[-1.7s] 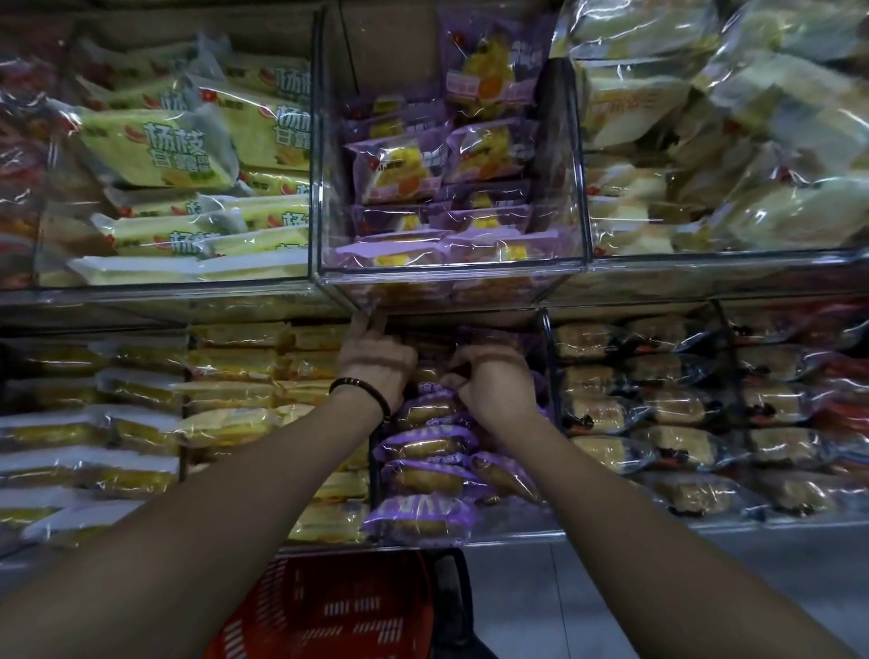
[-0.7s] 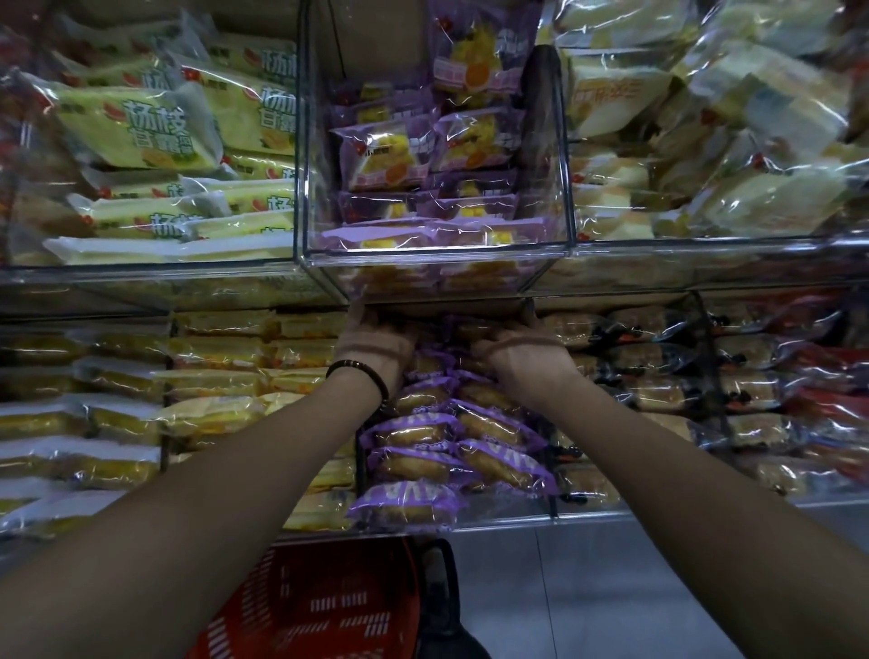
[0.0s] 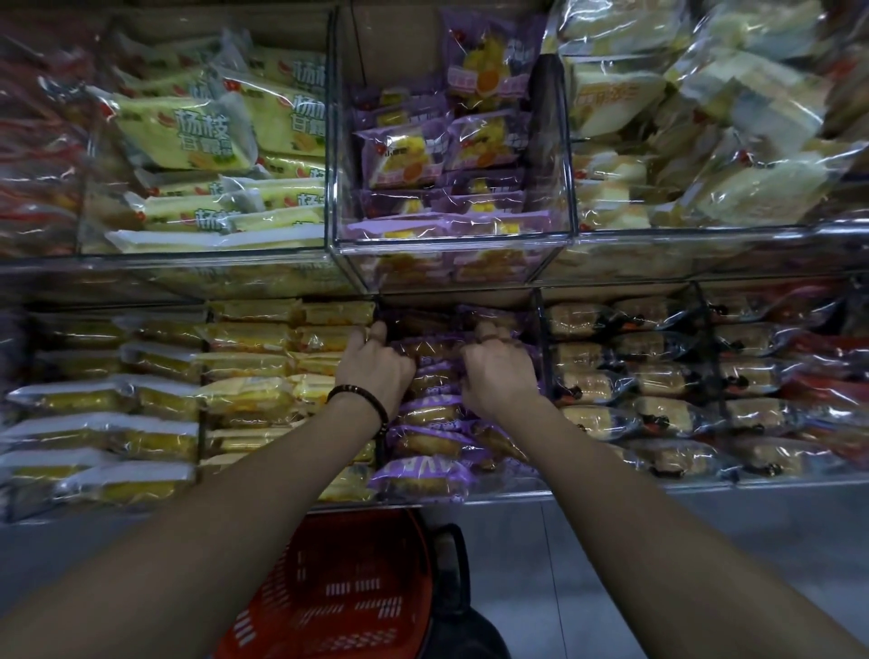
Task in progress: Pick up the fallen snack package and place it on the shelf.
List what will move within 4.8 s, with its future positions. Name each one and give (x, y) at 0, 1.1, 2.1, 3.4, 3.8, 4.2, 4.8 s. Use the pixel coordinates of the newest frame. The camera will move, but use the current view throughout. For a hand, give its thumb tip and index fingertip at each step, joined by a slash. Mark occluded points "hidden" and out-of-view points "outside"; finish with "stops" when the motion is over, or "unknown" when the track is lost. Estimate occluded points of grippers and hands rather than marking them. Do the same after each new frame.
left hand: (388, 386)/(391, 380) (455, 382)/(472, 358) (447, 375)/(464, 358) (426, 415)/(434, 380) (397, 420)/(416, 375) (398, 408)/(413, 378) (425, 440)/(440, 423)
right hand: (466, 383)/(464, 366) (525, 392)/(528, 365) (549, 382)/(545, 368) (505, 404)/(499, 382) (438, 425)/(441, 382) (446, 420)/(444, 382) (495, 456)/(516, 423)

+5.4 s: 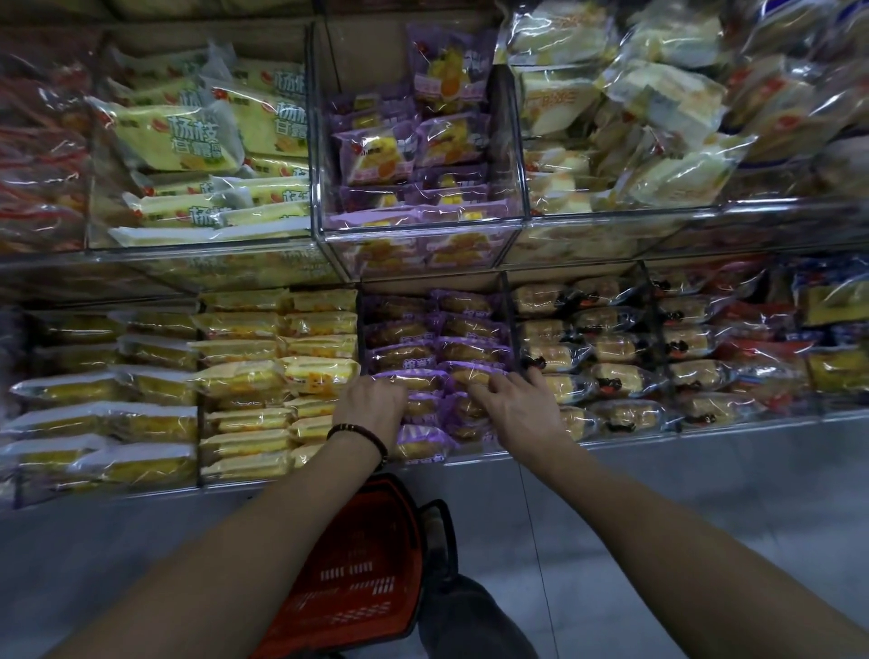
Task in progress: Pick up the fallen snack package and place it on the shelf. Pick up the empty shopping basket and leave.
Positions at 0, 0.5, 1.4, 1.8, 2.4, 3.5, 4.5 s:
red shopping basket: (349, 568) (349, 568) (349, 568) (349, 568) (349, 568) (349, 568) (333, 557)
left hand: (378, 411)/(389, 402) (400, 421)/(393, 405) (401, 405)/(398, 392) (380, 455)/(389, 432) (379, 457)/(373, 454) (157, 603)/(164, 592) (246, 559)/(255, 542)
right hand: (512, 434)/(483, 396) (506, 432)/(479, 408) (486, 426)/(476, 396) (433, 458)/(440, 439) (420, 447)/(424, 438) (191, 619)/(210, 613) (248, 631)/(271, 640)

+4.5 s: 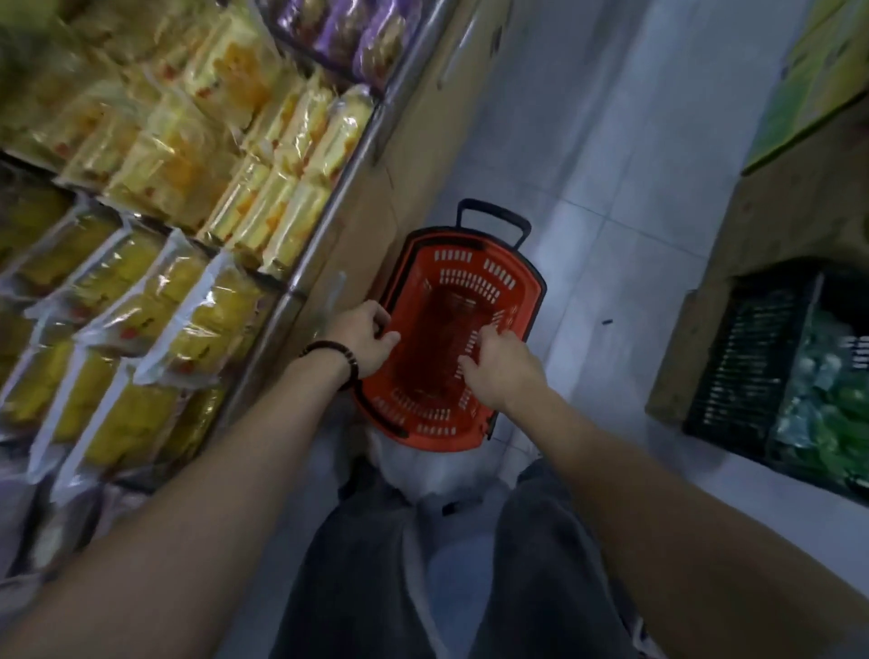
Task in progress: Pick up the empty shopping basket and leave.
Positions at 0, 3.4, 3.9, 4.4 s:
red shopping basket: (448, 337) (666, 74) (688, 14) outside
left hand: (396, 333)/(386, 325) outside unknown
right hand: (461, 354)/(481, 346) (752, 28)/(782, 11) outside outside

